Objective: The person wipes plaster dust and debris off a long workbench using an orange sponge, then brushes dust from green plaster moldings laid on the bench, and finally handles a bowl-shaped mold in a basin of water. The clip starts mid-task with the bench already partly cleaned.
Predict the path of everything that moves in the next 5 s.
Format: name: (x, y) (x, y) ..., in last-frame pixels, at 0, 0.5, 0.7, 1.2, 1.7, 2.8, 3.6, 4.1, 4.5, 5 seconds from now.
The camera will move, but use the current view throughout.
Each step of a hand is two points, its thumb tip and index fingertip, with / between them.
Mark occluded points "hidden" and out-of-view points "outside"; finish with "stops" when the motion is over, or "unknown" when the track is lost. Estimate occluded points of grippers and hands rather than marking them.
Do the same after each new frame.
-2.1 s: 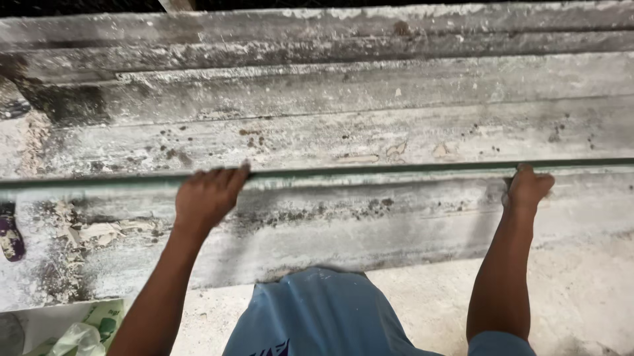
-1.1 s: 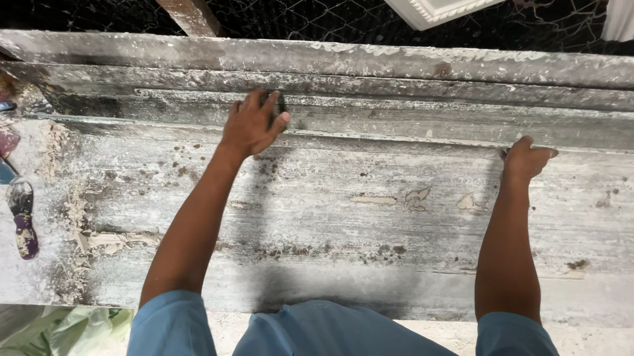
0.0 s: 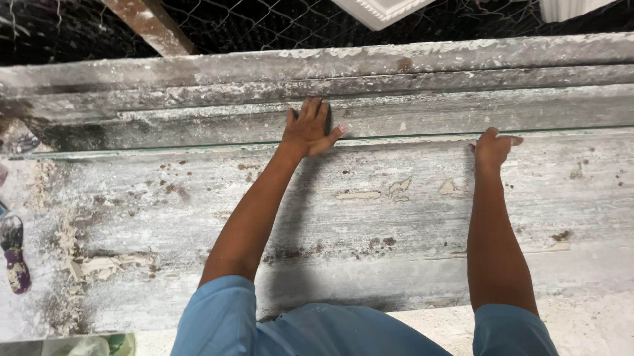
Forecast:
long green plaster-crusted molding mold: (357, 141) (366, 145) (369, 148) (371, 173) (375, 137) (368, 143) (361, 124) (333, 115) stops
long green plaster-crusted molding mold: (367, 116) (378, 133) (380, 139) (382, 153) (385, 127) (378, 127) (369, 99) (331, 91) stops
left hand: (344, 126)/(324, 99) (348, 156)/(326, 123) (325, 145)/(327, 135) (330, 168)/(330, 165) (331, 137)/(343, 107) (325, 136)/(330, 123) (339, 119)/(332, 68) (316, 121)/(321, 90) (193, 196)/(161, 175) (36, 254)/(9, 253)
right hand: (494, 127)/(528, 138) (501, 121)/(525, 137) (525, 133)/(525, 140) (499, 151)/(503, 146) (507, 106)/(531, 124) (506, 117)/(537, 120) (435, 131)/(478, 105) (402, 144)/(427, 124) (355, 159)/(361, 141) (251, 223)/(249, 208)

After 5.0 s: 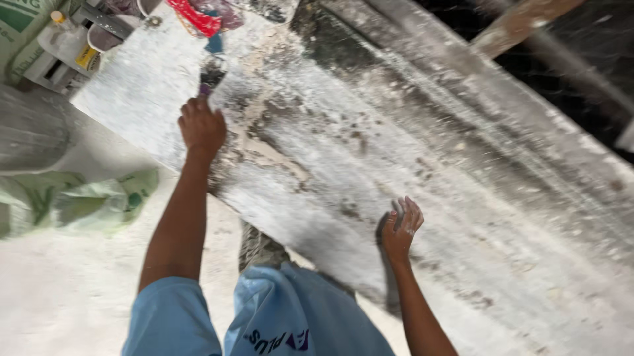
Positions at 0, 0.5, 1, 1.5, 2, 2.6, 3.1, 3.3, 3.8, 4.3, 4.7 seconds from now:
purple-handled putty knife: (206, 87) (231, 111) (275, 227) (257, 168) (241, 95) (206, 71) (211, 40) (201, 35) (188, 22) stops
flat orange scraper: hidden outside outside outside (188, 21) (146, 52) (89, 79) (116, 78) (233, 47) (246, 40) (228, 40)
left hand: (222, 107)/(203, 90) (217, 127)/(222, 130) (242, 178)/(253, 174) outside/(182, 1) outside (130, 48)/(134, 43) (82, 90)/(94, 86) (112, 83)/(114, 78) (247, 32)/(251, 7) (266, 34)/(275, 17) (245, 27)/(247, 6)
right hand: (393, 210)/(400, 198) (274, 204)/(279, 194) (272, 228)/(274, 225) (246, 181)/(254, 180) (238, 99)/(252, 97) (197, 82)/(204, 87) (199, 45)/(221, 38) (202, 57)/(225, 44) (279, 175)/(288, 170) (330, 200)/(334, 195) (352, 202)/(359, 192)

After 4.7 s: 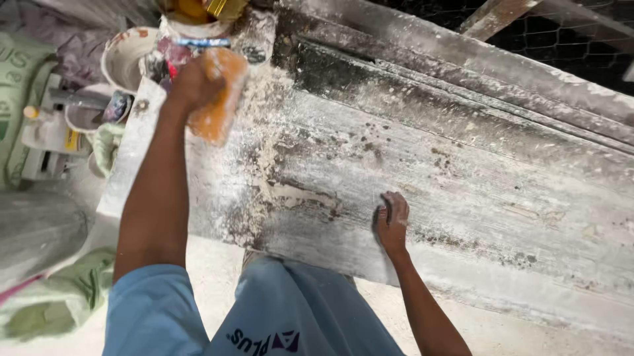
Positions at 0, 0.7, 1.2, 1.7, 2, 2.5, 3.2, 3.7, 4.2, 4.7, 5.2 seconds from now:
flat orange scraper: (218, 96) (255, 111) (291, 135) (236, 172) (249, 171) (303, 191) (322, 216) (320, 260) (383, 273) (395, 280) (438, 247)
left hand: (230, 77)/(224, 55) (264, 86)/(259, 66) (301, 118)/(295, 95) (247, 148)/(240, 131) (254, 155)/(253, 133) (317, 176)/(311, 153) (334, 198)/(331, 191) (322, 236)/(319, 220) (382, 247)/(378, 229) (377, 291)/(399, 290) (432, 255)/(448, 248)
right hand: (381, 205)/(384, 192) (376, 204)/(388, 191) (376, 205)/(390, 192) (373, 206)/(387, 192) (392, 215)/(404, 201) (390, 249)/(405, 236) (394, 250)/(407, 240) (393, 250)/(402, 232) (479, 311)/(495, 306) (478, 320)/(492, 314) (465, 270)/(476, 259)

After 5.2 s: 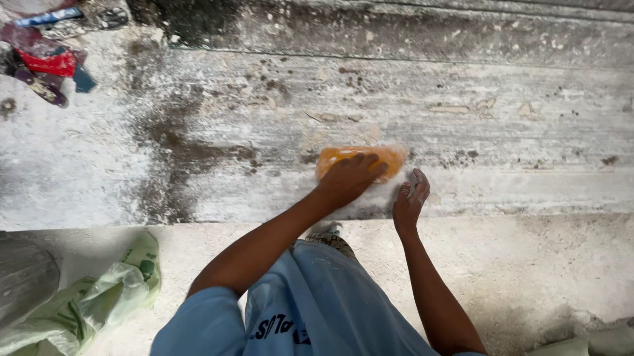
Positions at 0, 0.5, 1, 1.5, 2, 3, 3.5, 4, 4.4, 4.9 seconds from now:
flat orange scraper: (362, 162) (187, 124) (191, 103) (313, 90) (348, 99) (421, 117) (403, 166) (352, 126) (455, 123) (425, 120)
left hand: (366, 175)/(378, 164) (191, 106)/(179, 90) (185, 86)/(176, 68) (313, 88)/(314, 88) (362, 88)/(358, 93) (426, 109)/(425, 100) (407, 158)/(401, 143) (356, 115)/(350, 103) (465, 110)/(455, 95) (436, 110)/(433, 86)
right hand: (406, 182)/(415, 169) (373, 168)/(386, 153) (379, 170)/(390, 156) (381, 175)/(390, 160) (388, 172)/(398, 158) (490, 153)/(492, 136) (483, 162)/(489, 145) (497, 159)/(503, 144) (500, 158)/(504, 144) (494, 161)/(499, 148)

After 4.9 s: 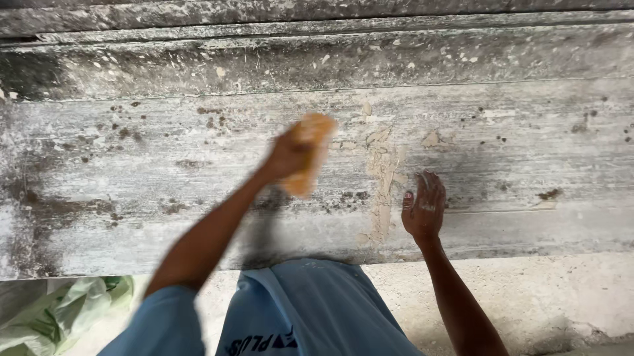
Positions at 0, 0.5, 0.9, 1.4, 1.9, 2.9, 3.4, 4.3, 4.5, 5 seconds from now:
flat orange scraper: (308, 154) (213, 138) (378, 115) (244, 214) (279, 243) (315, 247) (443, 234) (418, 220) (322, 181) (416, 171)
left hand: (319, 144)/(317, 114) (223, 130)/(209, 123) (393, 113)/(389, 105) (248, 206)/(252, 195) (260, 238)/(275, 237) (308, 265)/(324, 260) (449, 250)/(452, 242) (405, 234)/(429, 226) (317, 175)/(306, 162) (413, 154)/(398, 132)
right hand: (410, 191)/(419, 175) (412, 189)/(421, 173) (416, 184)/(423, 168) (403, 248)/(414, 238) (385, 272)/(397, 259) (398, 286)/(400, 274) (467, 264)/(461, 252) (498, 204)/(506, 190) (476, 191)/(482, 174) (477, 192)/(479, 176)

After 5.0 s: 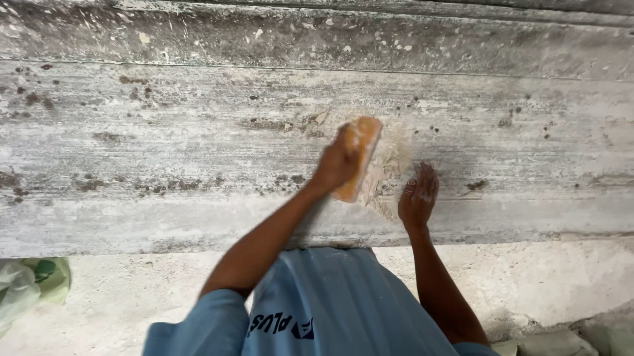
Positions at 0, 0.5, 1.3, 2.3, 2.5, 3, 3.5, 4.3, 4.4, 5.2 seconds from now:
flat orange scraper: (357, 158) (314, 116) (424, 128) (363, 126) (411, 122) (391, 116) (421, 124) (479, 120) (425, 121) (318, 200)
left hand: (353, 140)/(341, 119) (313, 108)/(312, 70) (432, 117)/(432, 97) (376, 110)/(366, 81) (421, 111)/(411, 82) (398, 101)/(385, 74) (434, 113)/(428, 93) (484, 108)/(480, 91) (424, 112)/(420, 92) (333, 179)/(328, 162)
right hand: (413, 181)/(417, 166) (408, 177)/(423, 162) (473, 156)/(470, 146) (498, 168)/(505, 153) (501, 169)/(505, 154) (500, 169)/(506, 154) (499, 170)/(506, 154) (508, 179)/(515, 162) (506, 189)/(514, 170) (505, 208)/(524, 188)

